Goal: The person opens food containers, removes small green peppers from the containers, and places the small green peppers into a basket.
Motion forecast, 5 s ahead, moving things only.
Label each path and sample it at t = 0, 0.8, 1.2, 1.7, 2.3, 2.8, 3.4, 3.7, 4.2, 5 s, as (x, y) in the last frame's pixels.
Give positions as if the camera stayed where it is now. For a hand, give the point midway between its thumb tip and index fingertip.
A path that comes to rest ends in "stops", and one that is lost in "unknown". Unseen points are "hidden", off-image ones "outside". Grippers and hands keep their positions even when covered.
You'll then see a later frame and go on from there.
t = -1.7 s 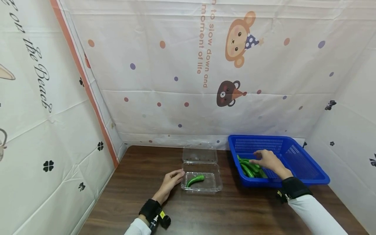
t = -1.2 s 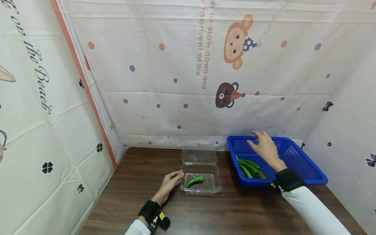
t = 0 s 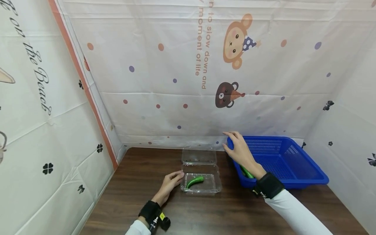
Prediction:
small curved green pepper: (194, 180) (194, 180) (194, 180) (194, 180) (194, 181) (195, 181) (196, 171) (200, 160) (222, 144) (246, 136)
right hand: (225, 140) (209, 157) (203, 168) (196, 181) (195, 183) (196, 183) (199, 172) (204, 162) (226, 147) (251, 139)

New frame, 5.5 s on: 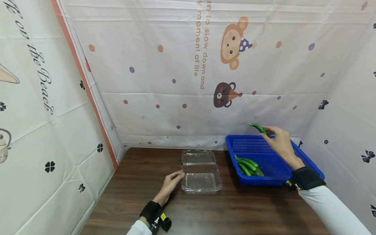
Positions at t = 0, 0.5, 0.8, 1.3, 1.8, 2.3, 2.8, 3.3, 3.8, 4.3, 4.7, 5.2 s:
small curved green pepper: (259, 127) (259, 126) (259, 128) (256, 132) (253, 138) (247, 146) (247, 154) (247, 159) (247, 159) (246, 159) (246, 159) hidden
left hand: (184, 174) (184, 175) (184, 175) (184, 175) (184, 174) (185, 174) (185, 174) (184, 174) (185, 174) (184, 174) (175, 170) (163, 159)
right hand: (264, 132) (265, 131) (264, 133) (262, 138) (258, 144) (252, 153) (252, 161) (251, 164) (252, 165) (252, 161) (249, 151) (236, 155)

